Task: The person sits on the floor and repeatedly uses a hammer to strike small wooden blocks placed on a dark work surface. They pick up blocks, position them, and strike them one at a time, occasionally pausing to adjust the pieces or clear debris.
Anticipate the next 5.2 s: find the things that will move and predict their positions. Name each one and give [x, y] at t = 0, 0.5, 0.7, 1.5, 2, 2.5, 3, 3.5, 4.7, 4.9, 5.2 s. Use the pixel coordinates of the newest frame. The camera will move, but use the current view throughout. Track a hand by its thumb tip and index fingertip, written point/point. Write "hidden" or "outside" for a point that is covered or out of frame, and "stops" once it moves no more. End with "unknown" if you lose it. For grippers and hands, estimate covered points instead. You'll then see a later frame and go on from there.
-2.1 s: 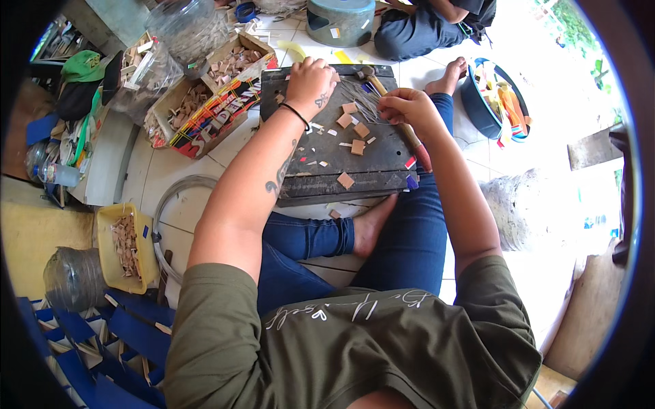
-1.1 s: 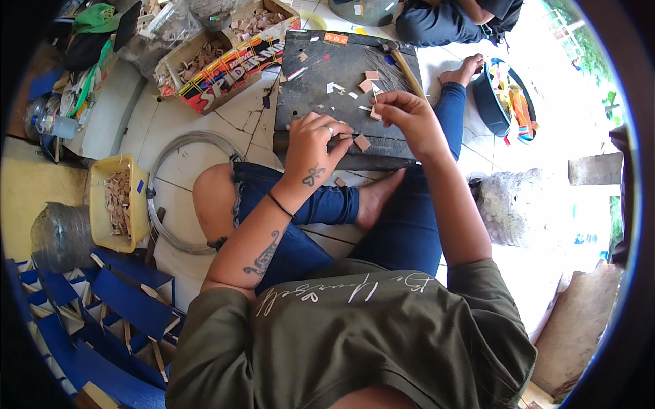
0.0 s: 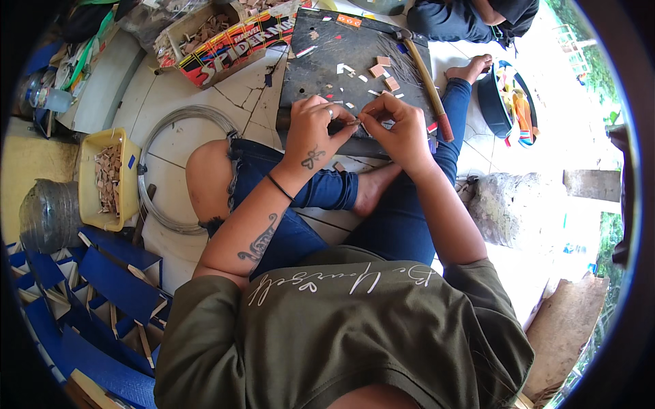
hammer with wooden handle: [428, 82] [428, 82] [428, 82] [438, 81] [414, 148] [415, 154] [414, 153] [417, 153] [421, 66] stops
left hand: [354, 128]/[348, 123] [355, 127]/[348, 122] [356, 124]/[350, 120] [356, 118]/[351, 120] [355, 119]/[350, 122] [354, 120]/[350, 121] [355, 119]/[350, 122] [355, 120]/[351, 121] [104, 160]/[104, 161] [98, 165]/[87, 167] [236, 70]/[228, 50]
right hand: [364, 119]/[367, 114] [363, 119]/[365, 115] [359, 117]/[361, 113] [443, 122]/[442, 104] [439, 204]/[439, 169] [441, 210]/[440, 175] [438, 208]/[437, 172] [441, 205]/[437, 169] [421, 91]/[430, 73] [406, 79]/[414, 66] [396, 71]/[399, 70]

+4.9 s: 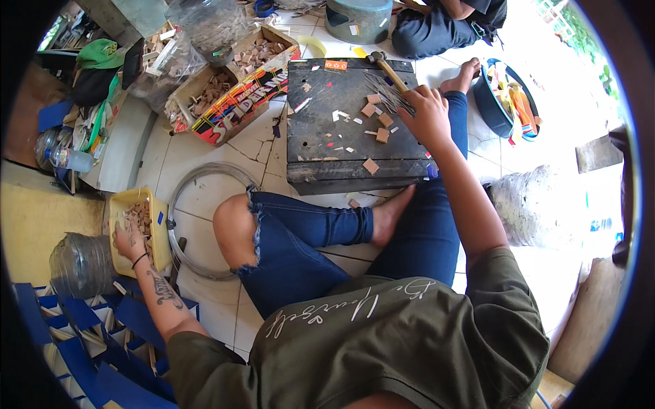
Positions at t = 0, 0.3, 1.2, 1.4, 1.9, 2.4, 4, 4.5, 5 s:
hammer with wooden handle: [403, 90] [403, 90] [403, 90] [403, 90] [403, 90] [403, 90] [410, 101] [433, 128] [419, 182]
small square wooden block: [368, 109] [368, 109] [364, 121] [344, 146] [356, 163] stops
thin metal pin: hidden hidden [393, 101] [397, 114] [392, 136] [366, 158] hidden hidden hidden
left hand: [128, 221]/[117, 223] [244, 131]/[234, 114] [357, 124]/[359, 120] [346, 146]/[351, 147] [360, 166]/[357, 160] [361, 166]/[359, 162] [361, 159]/[359, 160] stops
right hand: [400, 109]/[404, 94] [389, 102]/[393, 100] [400, 102]/[395, 100] [398, 117]/[398, 105] [394, 140]/[395, 136] [368, 156]/[373, 151] [406, 120]/[419, 104] [447, 167]/[433, 151] [451, 228]/[448, 195]

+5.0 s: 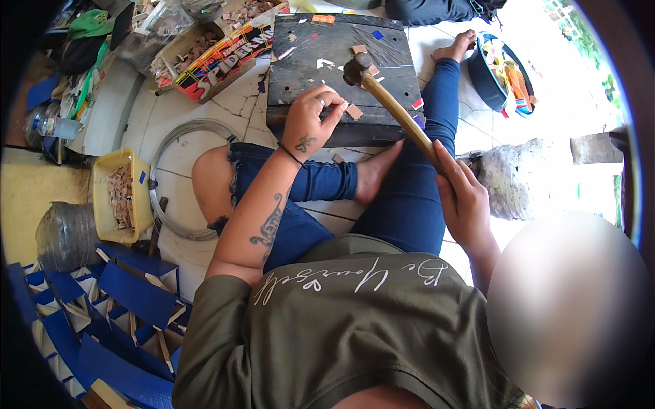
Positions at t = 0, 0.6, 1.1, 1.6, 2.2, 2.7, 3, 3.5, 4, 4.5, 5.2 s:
hammer with wooden handle: [403, 120] [390, 127] [404, 116] [400, 120] [415, 114] [407, 115] [410, 109] [386, 130] [416, 109] [399, 113] [396, 112]
small square wooden block: [343, 105] [343, 104] [343, 104] [344, 106] [343, 105] [343, 104] [329, 96] [325, 99] [327, 97] [338, 93] [337, 96]
left hand: [343, 104]/[339, 105] [341, 105]/[336, 106] [342, 105]/[340, 105] [343, 105]/[339, 105] [342, 105]/[339, 105] [340, 104]/[337, 105] [323, 101]/[322, 101] [320, 108]/[323, 104] [326, 105]/[326, 97] [341, 94]/[336, 97] [340, 96]/[335, 99]
right hand: [440, 179]/[436, 141] [434, 181]/[427, 145] [438, 176]/[432, 139] [438, 177]/[433, 144] [441, 176]/[438, 141] [436, 174]/[434, 141] [435, 168]/[435, 135] [416, 174]/[408, 144] [435, 164]/[436, 134] [429, 167]/[427, 133] [433, 164]/[425, 128]

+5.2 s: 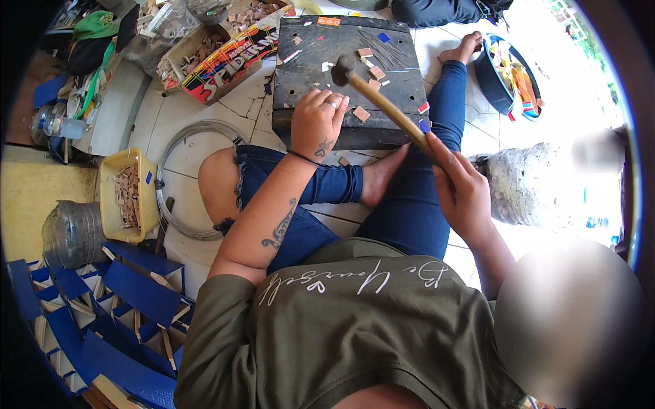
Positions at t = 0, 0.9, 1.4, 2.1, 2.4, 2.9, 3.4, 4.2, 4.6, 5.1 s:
hammer with wooden handle: [399, 118] [416, 61] [411, 56] [411, 65] stops
small square wooden block: [343, 99] [164, 138] hidden hidden hidden hidden hidden hidden hidden hidden
small square wooden block: [364, 52] [364, 52] [364, 52] [356, 56] [323, 92] [331, 107] [333, 111] stops
thin metal pin: hidden hidden hidden hidden [380, 57] [370, 74] [348, 94] [351, 99] [339, 109] [338, 109]
left hand: [345, 100]/[341, 103] [149, 135]/[157, 132] [124, 150]/[105, 152] [358, 62]/[355, 55] [330, 99]/[329, 83] [334, 112]/[332, 102] [337, 116]/[332, 110] [335, 114]/[333, 108] [333, 119]/[328, 112] [333, 119]/[328, 114]
right hand: [437, 170]/[429, 133] [427, 96]/[430, 74] [391, 61]/[396, 48] [381, 57]/[385, 55] [380, 58]/[385, 55] [378, 79]/[371, 72] [347, 97]/[348, 93] [353, 98]/[354, 92] [342, 106]/[344, 102] [342, 108]/[343, 101]

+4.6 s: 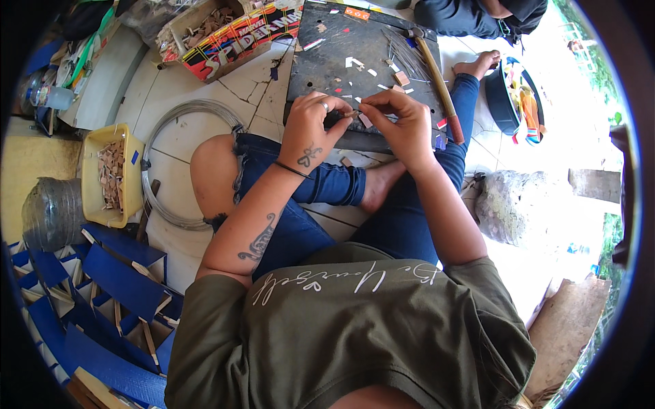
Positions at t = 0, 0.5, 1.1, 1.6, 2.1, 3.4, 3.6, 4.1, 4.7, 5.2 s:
hammer with wooden handle: [439, 82] [439, 82] [439, 82] [439, 82] [440, 81] [412, 138] [441, 108] [440, 84] [446, 92] [446, 92]
small square wooden block: [349, 113] [350, 114] [349, 114] [351, 109] [352, 109] [351, 109] [351, 109] [363, 113] [380, 118] [383, 119]
thin metal pin: [358, 110] [357, 111] [355, 110] hidden hidden hidden hidden hidden [382, 111] [389, 108]
left hand: [348, 119]/[346, 112] [348, 119]/[345, 114] [350, 120]/[345, 115] [356, 115]/[349, 112] [353, 111]/[347, 113] [352, 111]/[346, 113] [352, 110]/[348, 110] [366, 113]/[362, 114] [384, 122]/[382, 133] [382, 121]/[379, 142]
right hand: [362, 108]/[365, 104] [362, 110]/[363, 103] [362, 110]/[362, 104] [356, 112]/[359, 103] [441, 100]/[449, 84] [439, 194]/[441, 157] [452, 166]/[457, 133] [438, 107]/[447, 86] [392, 104]/[385, 107] [399, 100]/[387, 113]

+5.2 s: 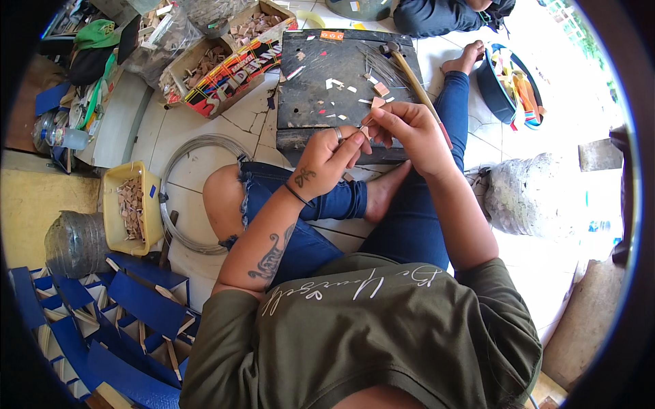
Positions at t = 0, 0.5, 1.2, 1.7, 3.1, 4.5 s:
hammer with wooden handle: [419, 92] [419, 92] [419, 92] [422, 92] [392, 151] [390, 148]
small square wooden block: [363, 132] [356, 126] [338, 121] stops
left hand: [361, 134]/[365, 154] [362, 131]/[361, 130] [342, 127]/[337, 123] [342, 121]/[338, 123] stops
right hand: [373, 111]/[366, 126] [364, 112]/[365, 114] [343, 119]/[345, 112] [429, 114]/[432, 95] [425, 195]/[418, 160] [424, 192]/[418, 157]

